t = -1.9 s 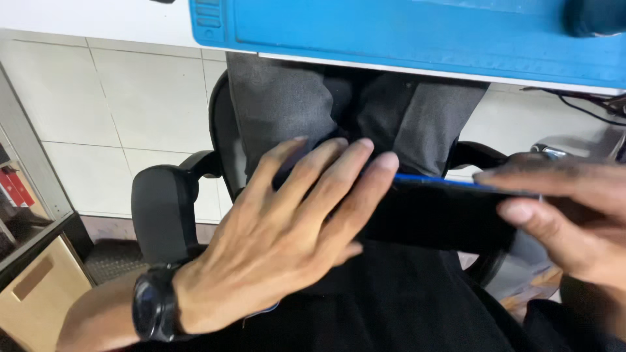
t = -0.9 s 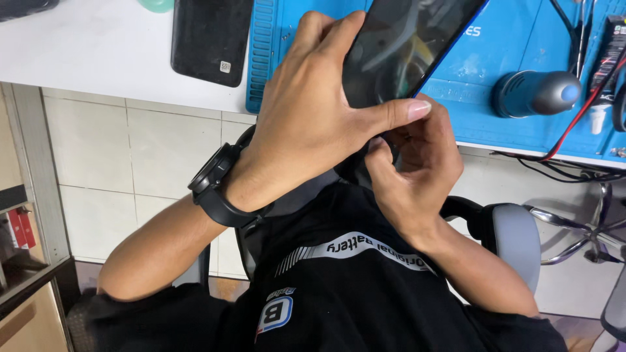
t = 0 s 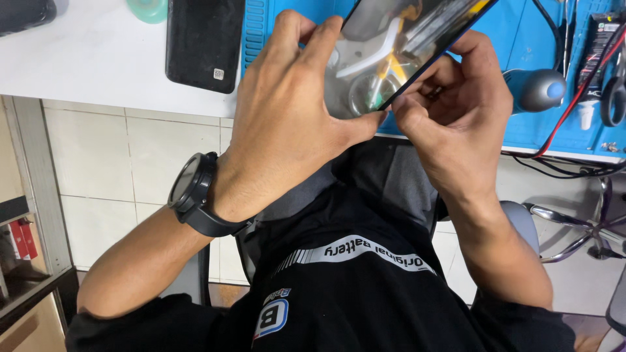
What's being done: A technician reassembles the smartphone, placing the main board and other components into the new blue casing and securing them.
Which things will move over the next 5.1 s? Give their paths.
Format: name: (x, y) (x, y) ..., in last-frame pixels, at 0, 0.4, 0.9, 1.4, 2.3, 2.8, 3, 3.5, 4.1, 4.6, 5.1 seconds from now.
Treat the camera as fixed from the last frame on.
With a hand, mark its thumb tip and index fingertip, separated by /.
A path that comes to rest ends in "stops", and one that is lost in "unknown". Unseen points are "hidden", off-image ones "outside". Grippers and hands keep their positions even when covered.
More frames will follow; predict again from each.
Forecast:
smartphone with black screen: (396, 44) (387, 53) (372, 48) (368, 73) (370, 85) (361, 87) (361, 89) (354, 88) (197, 54) (207, 52) (208, 36)
blue phone casing frame: (425, 68) (411, 73) (395, 77) (380, 107) (373, 126) (368, 128) (362, 130) (359, 54) (345, 80) (343, 85) (348, 81)
thin blue button strip: hidden hidden hidden hidden hidden hidden hidden hidden (378, 62) (388, 87) (400, 117)
left hand: (379, 114)/(338, 29) (351, 119)/(320, 40) (339, 130)/(304, 41) (334, 138)/(319, 42) (315, 142)/(331, 51) (322, 148)/(322, 54) (314, 146)/(329, 47) (288, 78)/(331, 51) (179, 110)/(145, 35) (217, 111)/(171, 34) (383, 113)/(388, 101)
right hand: (403, 98)/(431, 47) (391, 102)/(448, 13) (392, 86)/(440, 16) (444, 85)/(443, 83) (434, 128)/(455, 72) (433, 120)/(438, 89) (433, 129)/(439, 110) (448, 125)/(447, 84) (402, 56)/(395, 46) (401, 60)/(386, 54) (419, 134)/(449, 100)

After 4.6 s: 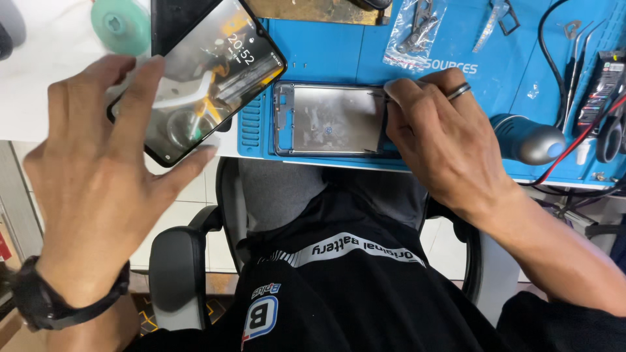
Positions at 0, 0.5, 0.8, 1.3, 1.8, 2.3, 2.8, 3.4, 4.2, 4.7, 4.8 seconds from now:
thin blue button strip: (397, 129) (411, 167) (433, 174) (439, 171) (415, 150) (416, 136) (445, 77) (457, 93) (472, 113) (443, 152) (442, 152)
left hand: (209, 143)/(153, 65) (396, 169)/(401, 157) (416, 175)/(419, 172) (423, 179)/(423, 173) (399, 164)/(399, 151) (400, 144)/(401, 133) (432, 87)/(428, 86) (450, 23)/(453, 36) (455, 122)/(454, 112) (430, 159)/(429, 149) (430, 156)/(428, 152)
right hand: (408, 92)/(394, 90) (426, 178)/(461, 150) (443, 186)/(493, 160) (460, 190)/(489, 163) (624, 28)/outside outside outside outside (564, 133)/(563, 53) (460, 203)/(469, 190) (451, 199)/(460, 187)

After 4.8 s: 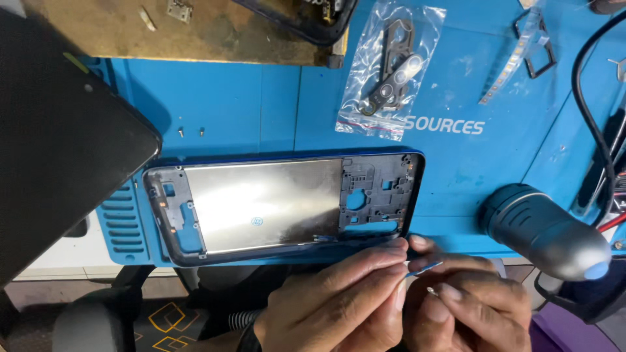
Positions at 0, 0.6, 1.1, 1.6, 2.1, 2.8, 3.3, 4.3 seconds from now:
tiny pale applicator piece: (431, 290) (418, 280) (417, 280) (415, 281) stops
left hand: (408, 271)/(404, 266) (403, 285)/(404, 267) (401, 279)/(402, 267) (391, 299)/(401, 272) (402, 277)/(400, 276) (401, 283)/(401, 273) (402, 271)/(402, 276) (401, 275)/(403, 276)
right hand: (435, 305)/(447, 292) (421, 299)/(431, 284) (421, 298)/(430, 283) (419, 299)/(426, 282) (420, 305)/(429, 289) (418, 300)/(424, 284) stops

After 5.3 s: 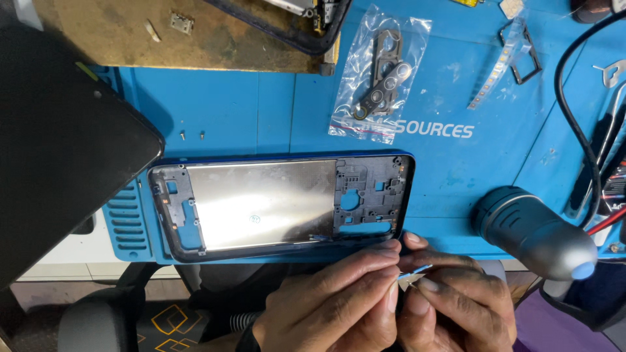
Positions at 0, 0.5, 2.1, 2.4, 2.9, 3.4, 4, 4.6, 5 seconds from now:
thin blue button strip: (416, 271) (417, 280) (474, 279) stops
grey UV curing lamp: (534, 233) (534, 233) (568, 313) (566, 317) (551, 308) (535, 296) (525, 294) (527, 296) (518, 292)
left hand: (402, 276)/(397, 269) (399, 281)/(396, 275) (452, 282)/(455, 285) (451, 279)/(454, 285) (446, 277)/(452, 286) (455, 286)/(455, 288) (447, 278)/(458, 287) stops
right hand: (417, 301)/(426, 287) (479, 351)/(463, 351) outside/(598, 263) (572, 351)/(608, 261) (513, 326)/(543, 272) (559, 313)/(586, 265) (590, 308)/(570, 268) (583, 304)/(571, 268) (573, 276)/(547, 240)

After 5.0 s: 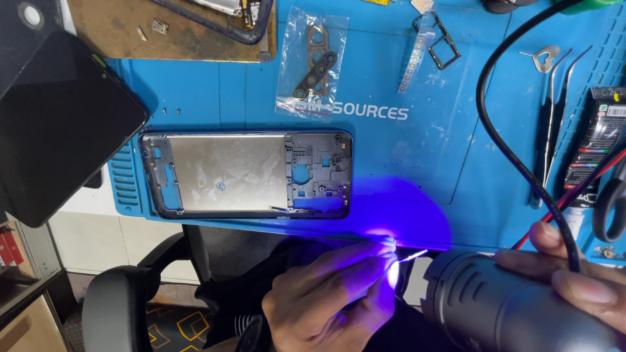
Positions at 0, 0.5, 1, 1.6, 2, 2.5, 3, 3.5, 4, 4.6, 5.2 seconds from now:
thin blue button strip: (412, 256) (410, 255) (410, 257) (411, 257) (411, 254) (412, 254) (403, 248) (403, 244) (395, 241) (390, 243) (386, 241)
grey UV curing lamp: (516, 308) (514, 307) (513, 307) (513, 306) (513, 302) (515, 301) (500, 213) (513, 196) stops
silver precision knife: hidden hidden hidden hidden hidden hidden outside outside (564, 227) (419, 283) (408, 306)
left hand: (395, 256)/(393, 261) (393, 256)/(392, 260) (393, 257)/(390, 261) (396, 259)/(391, 259) (395, 259)/(391, 259) (394, 256)/(393, 260) (390, 255)/(386, 248) (382, 258)/(381, 242) (378, 248)/(377, 240) (378, 241)/(369, 241) (372, 242)/(364, 241)
right hand: (578, 292)/(549, 251) (583, 306)/(554, 273) (583, 333)/(557, 277) (575, 312)/(529, 263) (555, 262)/(506, 254) (560, 262)/(510, 251) (469, 244)/(555, 233) outside unknown

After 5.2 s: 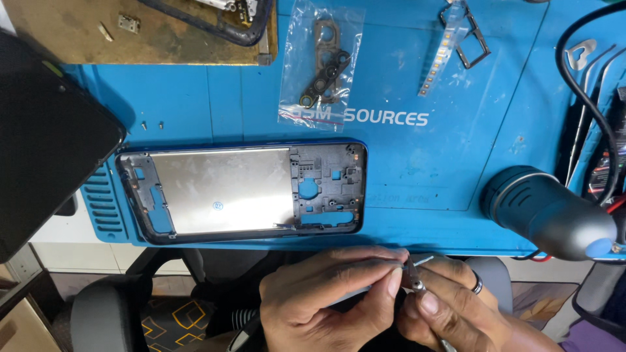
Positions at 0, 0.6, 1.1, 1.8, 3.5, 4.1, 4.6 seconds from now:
thin blue button strip: (420, 262) (419, 262) (416, 262) hidden outside outside outside
silver precision knife: (430, 315) (430, 313) (429, 317) outside outside hidden hidden
left hand: (402, 262)/(397, 264) (400, 261)/(398, 266) (400, 265)/(398, 265) outside outside unknown
right hand: (409, 320)/(428, 293) (412, 315)/(419, 281) (399, 306)/(419, 286) outside outside outside outside

